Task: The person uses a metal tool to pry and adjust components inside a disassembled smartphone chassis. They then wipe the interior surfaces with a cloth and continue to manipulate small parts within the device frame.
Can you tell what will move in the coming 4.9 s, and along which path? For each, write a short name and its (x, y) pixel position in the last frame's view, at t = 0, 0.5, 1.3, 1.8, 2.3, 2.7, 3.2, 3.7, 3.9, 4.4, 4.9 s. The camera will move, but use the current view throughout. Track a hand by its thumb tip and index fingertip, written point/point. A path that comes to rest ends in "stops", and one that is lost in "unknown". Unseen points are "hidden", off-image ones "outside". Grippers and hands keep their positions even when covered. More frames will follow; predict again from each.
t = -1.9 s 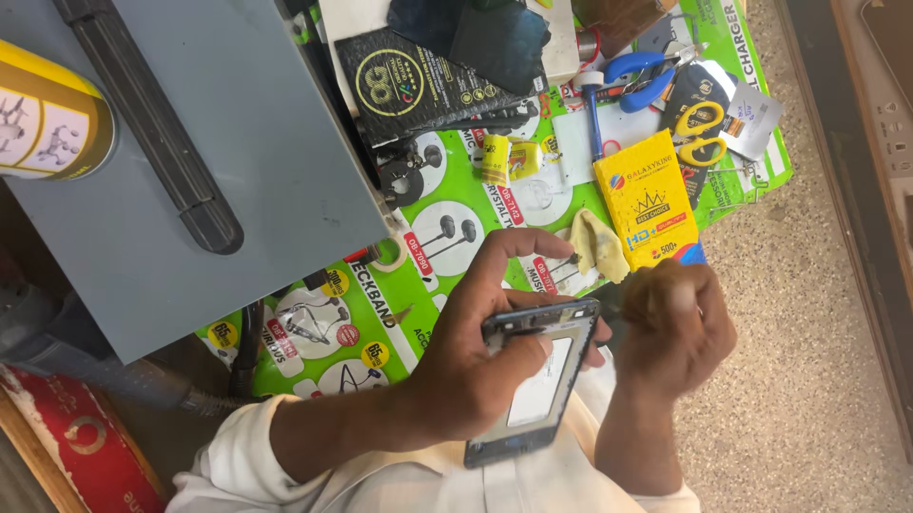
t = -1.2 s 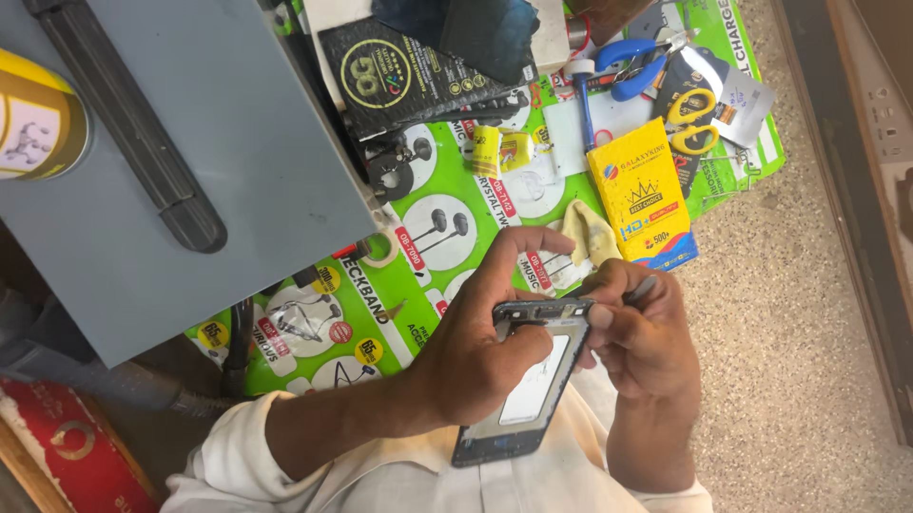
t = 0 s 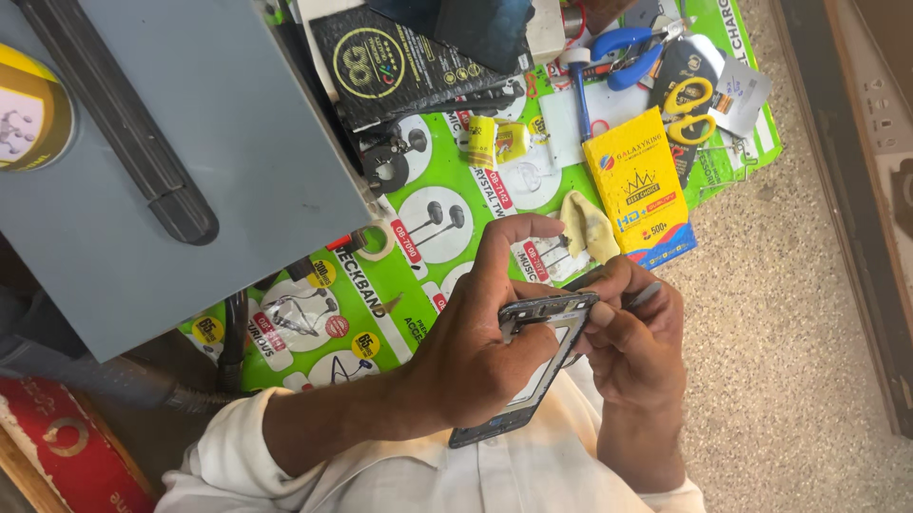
disassembled smartphone chassis: (526, 368) (509, 342) (495, 345) (483, 358) (480, 405) (463, 381) (438, 352) (424, 343) (417, 344) (402, 350) (414, 356)
curved metal tweezers: (641, 296) (621, 274) (611, 273) (597, 283) (668, 297) (658, 323) (600, 332) (565, 338) (556, 341) (542, 333) (548, 343)
left hand: (545, 329)/(551, 233) (523, 317)/(527, 210) (507, 312)/(523, 207) (493, 327)/(512, 227) (492, 348)/(530, 280) (469, 330)/(522, 282) (448, 306)/(481, 258) (450, 318)/(483, 257) (450, 319)/(476, 261) (431, 322)/(458, 272) (444, 319)/(470, 274)
right hand: (602, 309)/(598, 297) (583, 291)/(582, 279) (589, 279)/(572, 279) (561, 291)/(562, 291) (746, 261)/(664, 256) (733, 338)/(650, 324) (602, 341)/(622, 324) (531, 314)/(559, 326) (525, 318)/(549, 329) (502, 318)/(524, 326) (512, 320)/(532, 332)

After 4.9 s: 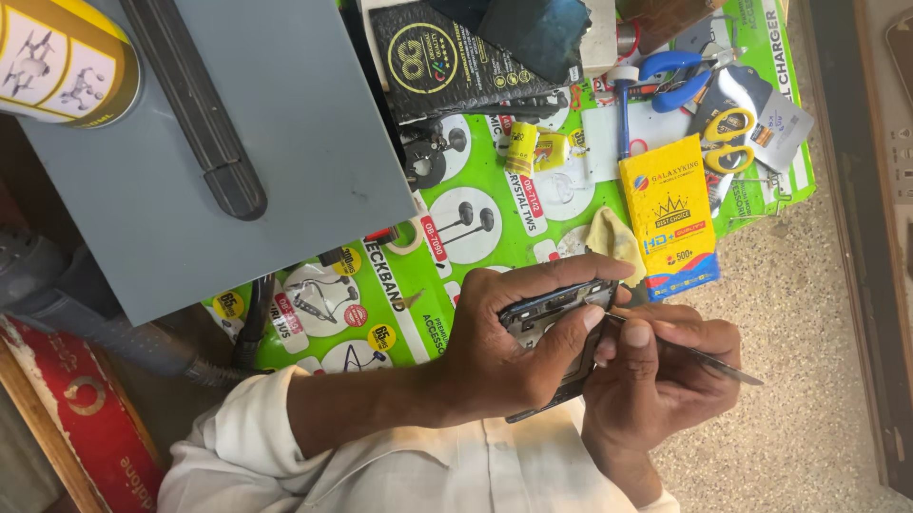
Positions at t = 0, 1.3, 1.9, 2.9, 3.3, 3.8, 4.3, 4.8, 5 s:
disassembled smartphone chassis: (556, 346) (554, 344) (549, 339) (550, 333) (548, 329) (545, 328) stops
curved metal tweezers: (676, 348) (668, 336) (664, 339) (671, 348) (671, 351) (673, 364) (665, 377) stops
right hand: (639, 323)/(657, 336) (627, 314)/(644, 323) (628, 314)/(640, 323) (642, 321)/(655, 335) (634, 321)/(652, 332) (636, 323)/(659, 336) (632, 337)/(665, 348) (628, 333)/(658, 344) (630, 326)/(662, 340)

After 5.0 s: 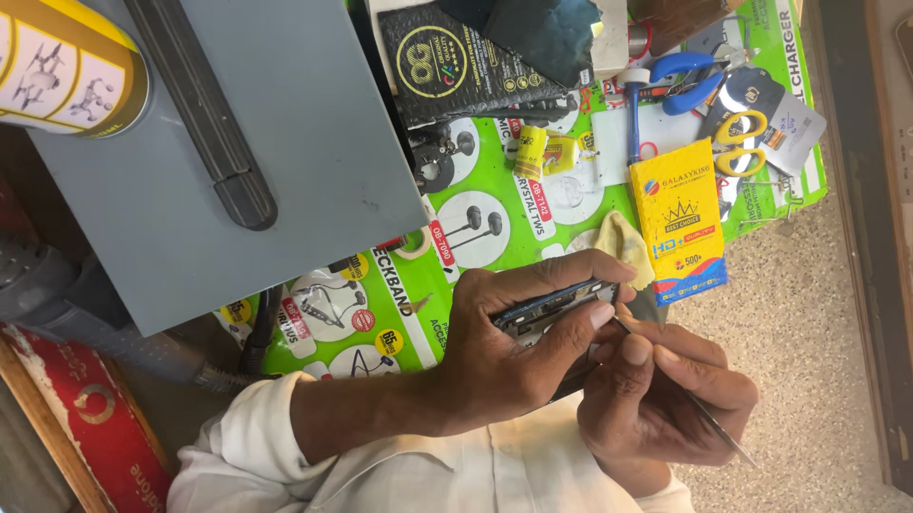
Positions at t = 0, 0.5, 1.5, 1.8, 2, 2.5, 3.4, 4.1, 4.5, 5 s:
left hand: (599, 314)/(624, 281) (601, 302)/(624, 273) (600, 305)/(625, 274) (600, 298)/(625, 267) (603, 308)/(627, 277) (598, 313)/(631, 278) (603, 326)/(629, 297) (610, 313)/(626, 301) stops
right hand: (643, 334)/(677, 348) (644, 338)/(679, 349) (641, 340)/(673, 350) (640, 335)/(671, 347) (648, 345)/(680, 353) (647, 342)/(676, 355) (652, 350)/(684, 363) (649, 344)/(684, 361) (651, 351)/(682, 370) (657, 358)/(685, 371)

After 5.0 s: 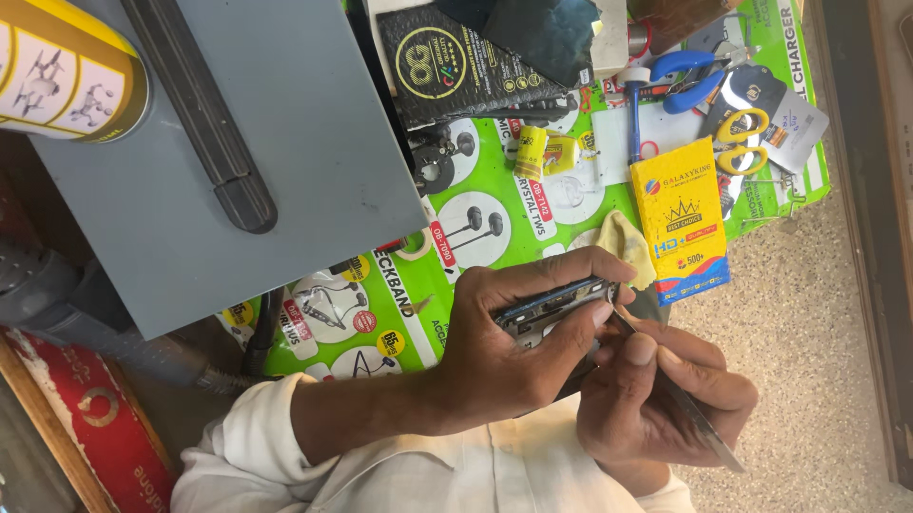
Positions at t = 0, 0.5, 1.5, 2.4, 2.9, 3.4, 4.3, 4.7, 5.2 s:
disassembled smartphone chassis: (552, 342) (551, 341) (558, 392) (559, 371) (560, 367) (555, 367) (560, 371) (570, 361) (567, 370)
curved metal tweezers: (676, 389) (676, 389) (710, 347) (693, 372) (684, 379) (678, 377) (681, 378) (681, 355) (681, 351)
left hand: (601, 313)/(625, 287) (609, 311)/(617, 284) (593, 366)/(645, 260) (593, 334)/(635, 293) (593, 339)/(637, 290) (591, 329)/(626, 286) (588, 340)/(630, 295) (589, 320)/(637, 273) (592, 328)/(642, 283)
right hand: (653, 343)/(683, 357) (653, 340)/(680, 355) (682, 303)/(703, 322) (654, 343)/(682, 356) (645, 344)/(669, 362) (639, 339)/(657, 356) (641, 346)/(662, 363) (634, 324)/(668, 329) (670, 358)/(665, 343)

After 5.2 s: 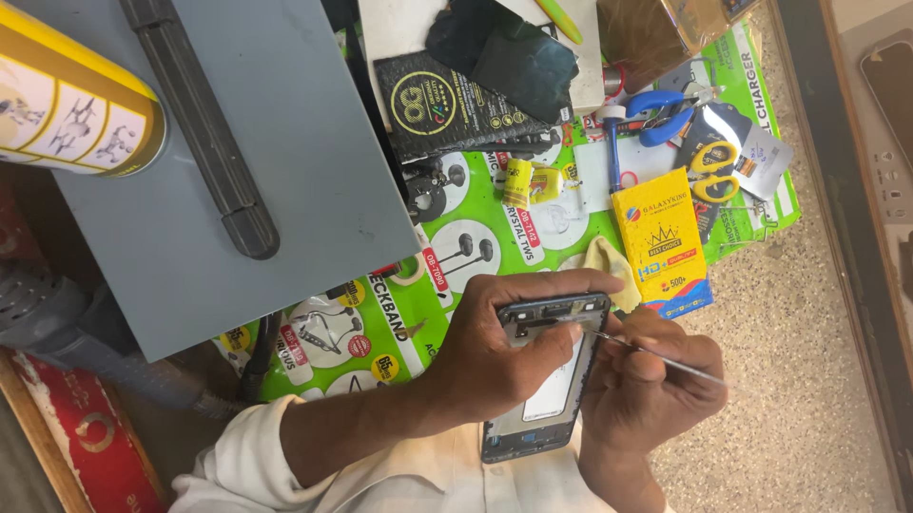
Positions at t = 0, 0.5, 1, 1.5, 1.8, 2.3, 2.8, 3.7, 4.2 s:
disassembled smartphone chassis: (544, 375) (545, 398) (548, 419) (557, 428) (557, 429) (560, 437) stops
curved metal tweezers: (653, 358) (666, 386) (659, 410) (667, 422) (666, 424) (664, 439) (666, 436) (677, 402) (673, 402)
left hand: (566, 334)/(612, 291) (571, 350)/(616, 318) (580, 369)/(622, 343) (587, 382)/(631, 354) (590, 379)/(631, 355) (579, 391)/(635, 363) (580, 393)/(631, 367) (578, 392)/(629, 365) (586, 398)/(643, 374)
right hand: (642, 363)/(639, 351) (639, 360)/(659, 375) (628, 375)/(663, 384) (649, 399)/(675, 406) (644, 391)/(670, 404) (649, 396)/(668, 416) (659, 404)/(679, 420) (654, 376)/(672, 389) (658, 386)/(669, 403)

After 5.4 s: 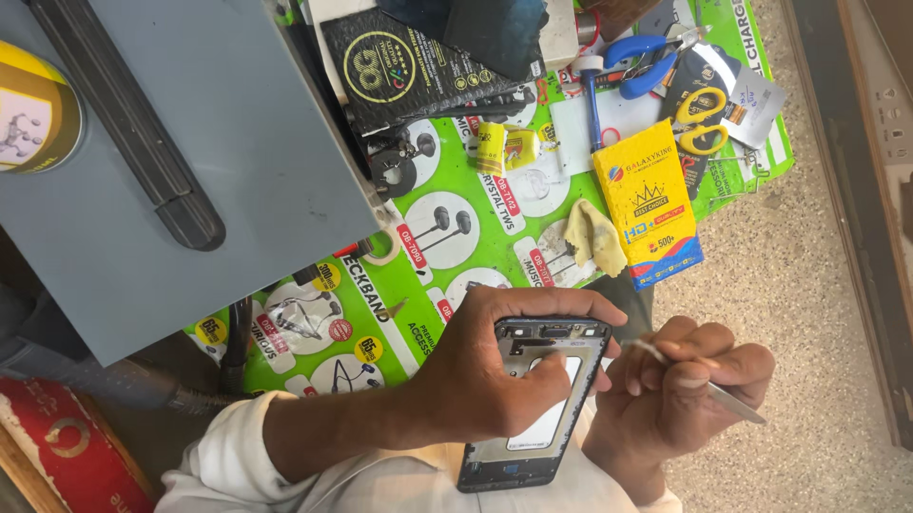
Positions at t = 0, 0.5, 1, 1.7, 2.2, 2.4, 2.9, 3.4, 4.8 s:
curved metal tweezers: (695, 380) (663, 360) (683, 371) (628, 403) (620, 404) (618, 402) (622, 408) stops
left hand: (559, 362)/(618, 330) (552, 366)/(612, 282) (558, 373)/(607, 241) (548, 358)/(615, 318) (567, 357)/(612, 321) (563, 355)/(608, 320) (579, 360)/(607, 324) (581, 360)/(603, 324) (578, 373)/(603, 328)
right hand: (694, 375)/(699, 376) (605, 336)/(651, 344) (627, 354)/(671, 359) (608, 379)/(649, 405) (599, 368)/(633, 402) (598, 366)/(630, 401) (604, 368)/(634, 401) (597, 360)/(630, 398) (601, 374)/(635, 404)

